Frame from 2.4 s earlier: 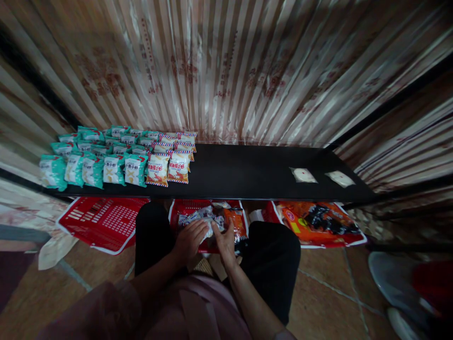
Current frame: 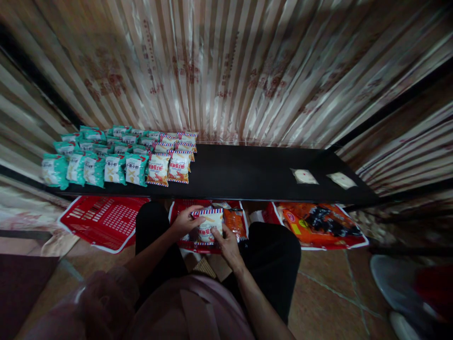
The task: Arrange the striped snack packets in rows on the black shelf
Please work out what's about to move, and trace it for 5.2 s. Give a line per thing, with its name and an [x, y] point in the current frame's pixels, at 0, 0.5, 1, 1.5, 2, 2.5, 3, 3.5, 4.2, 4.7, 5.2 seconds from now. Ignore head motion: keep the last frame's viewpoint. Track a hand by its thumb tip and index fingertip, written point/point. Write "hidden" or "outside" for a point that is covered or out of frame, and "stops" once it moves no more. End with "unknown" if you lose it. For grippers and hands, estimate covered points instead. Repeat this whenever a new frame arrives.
striped white and orange snack packet: [209, 226] [210, 227] [213, 224] [215, 223] [209, 216] [213, 210] [214, 198] [216, 180] [216, 165] [215, 155] [215, 146]
left hand: [204, 219]/[203, 209] [207, 214]/[204, 215] [209, 219]/[210, 217] [211, 225]/[209, 223] [205, 217]/[203, 217] [206, 214]/[205, 212] [209, 206]/[207, 202] [208, 189]/[207, 187] [208, 172]/[208, 173] [206, 163]/[206, 163] [208, 159]/[208, 153]
right hand: [212, 229]/[210, 223] [215, 227]/[211, 223] [219, 223]/[214, 224] [220, 221]/[215, 220] [215, 224]/[212, 220] [217, 222]/[215, 217] [221, 207]/[218, 206] [221, 189]/[219, 189] [220, 172]/[219, 174] [219, 164]/[218, 165] [218, 155]/[218, 158]

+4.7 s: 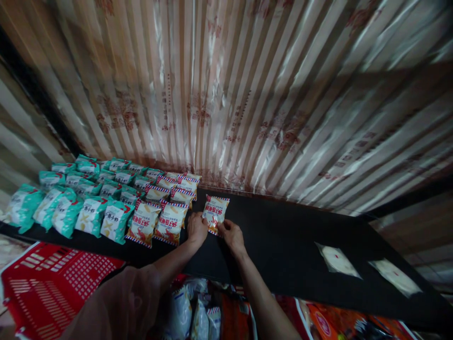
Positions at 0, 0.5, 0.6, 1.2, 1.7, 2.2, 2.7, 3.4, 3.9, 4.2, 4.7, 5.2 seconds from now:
striped white and orange snack packet: [214, 213] [217, 201] [217, 198] [214, 189] [210, 186] [208, 186] [208, 187] [206, 191] stops
left hand: [204, 219]/[204, 217] [206, 213]/[207, 204] [208, 212]/[208, 202] [209, 210]/[209, 198] [208, 210]/[208, 199] [208, 210]/[208, 199] [208, 213]/[209, 203] [205, 233]/[209, 225] [199, 255]/[203, 245] [196, 263]/[200, 253] [190, 285]/[197, 265] [175, 312]/[185, 297]
right hand: [219, 223]/[218, 222] [220, 210]/[219, 211] [219, 207]/[218, 209] [218, 198]/[217, 197] [214, 196]/[215, 190] [213, 196]/[217, 188] [215, 200]/[220, 194] [211, 224]/[207, 221] [206, 246]/[201, 242] [204, 256]/[199, 250] [198, 272]/[193, 258] [184, 311]/[177, 291]

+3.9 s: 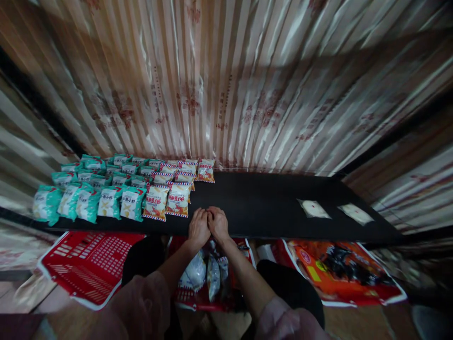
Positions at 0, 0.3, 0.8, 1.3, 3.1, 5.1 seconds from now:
striped white and orange snack packet: [194, 272] [194, 272] [194, 272] hidden [191, 263] [203, 266]
left hand: [207, 220]/[208, 213] [205, 226]/[207, 219] [203, 241]/[206, 228] [194, 262]/[200, 252] [182, 260]/[181, 260] [193, 273]/[189, 258]
right hand: [211, 213]/[206, 211] [211, 220]/[206, 217] [208, 231]/[203, 223] [201, 261]/[193, 249] [204, 266]/[203, 259] [214, 265]/[216, 265]

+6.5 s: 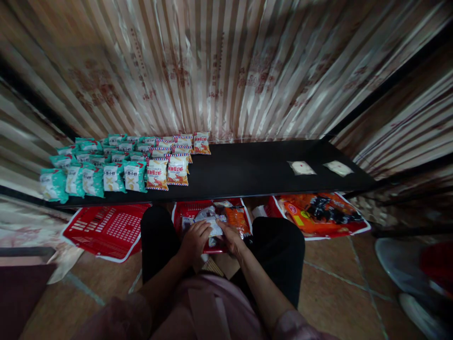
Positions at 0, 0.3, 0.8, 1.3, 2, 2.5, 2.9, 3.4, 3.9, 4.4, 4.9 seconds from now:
striped white and orange snack packet: [210, 226] [210, 227] [210, 230] [210, 231] [209, 230] [210, 225] [211, 223] [214, 218] [217, 215] [210, 210] [210, 202]
left hand: [207, 237]/[213, 231] [206, 234]/[212, 229] [205, 231]/[212, 228] [205, 228]/[210, 226] [208, 229]/[208, 221] [206, 223]/[204, 218] [208, 216]/[202, 206] [213, 217]/[210, 213] [215, 221]/[211, 215] [208, 212]/[205, 210] [209, 205]/[204, 203]
right hand: [216, 219]/[216, 224] [216, 220]/[215, 226] [213, 223]/[210, 221] [206, 239]/[206, 225] [211, 234]/[208, 229] [216, 227]/[211, 225] [218, 223]/[213, 222] [221, 219]/[217, 218] [223, 215]/[216, 214] [216, 220]/[215, 211] [213, 214]/[213, 204]

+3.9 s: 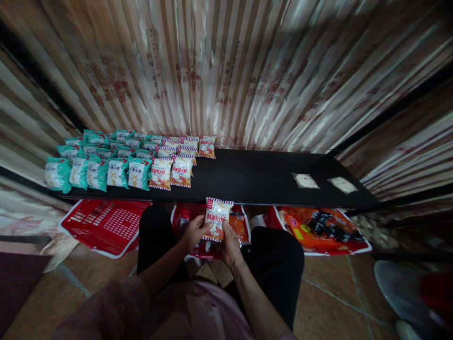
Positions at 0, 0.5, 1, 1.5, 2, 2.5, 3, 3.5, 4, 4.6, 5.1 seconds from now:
striped white and orange snack packet: [217, 220] [211, 215] [212, 207] [215, 192] [214, 180] [214, 173] [214, 163] [214, 157] [212, 150] stops
left hand: [216, 226]/[211, 219] [209, 217]/[205, 214] [211, 209]/[205, 206] [207, 195]/[206, 193] [207, 183]/[205, 180] [208, 176]/[207, 174] [207, 169]/[204, 164] [208, 167]/[206, 159] stops
right hand: [224, 221]/[216, 219] [217, 225]/[216, 216] [214, 218]/[215, 209] [215, 200]/[215, 198] [215, 186]/[216, 184] [215, 178]/[217, 177] [215, 170]/[216, 169] [215, 162]/[215, 163] [212, 157]/[213, 158] [212, 158]/[215, 152] [211, 159]/[212, 154]

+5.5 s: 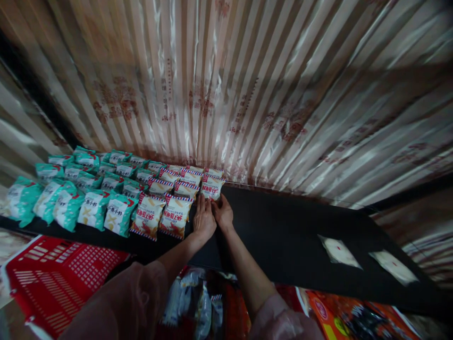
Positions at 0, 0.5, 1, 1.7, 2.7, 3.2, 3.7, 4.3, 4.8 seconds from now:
striped white and orange snack packet: hidden hidden hidden [194, 292] [204, 308] [201, 309] [205, 316] [209, 325] [209, 337]
left hand: [208, 214]/[210, 200] [211, 226]/[214, 217] [228, 285]/[237, 271] [211, 324]/[213, 297] [193, 311]/[197, 303] [187, 305]/[192, 296] [192, 316]/[193, 309] [191, 329]/[189, 310] outside/[199, 315]
right hand: [213, 203]/[217, 194] [216, 217]/[219, 209] [235, 274]/[227, 258] [235, 324]/[243, 306] [230, 322]/[241, 305] [229, 322]/[233, 302] [228, 327]/[223, 307] [230, 323]/[220, 314] [228, 323]/[218, 328]

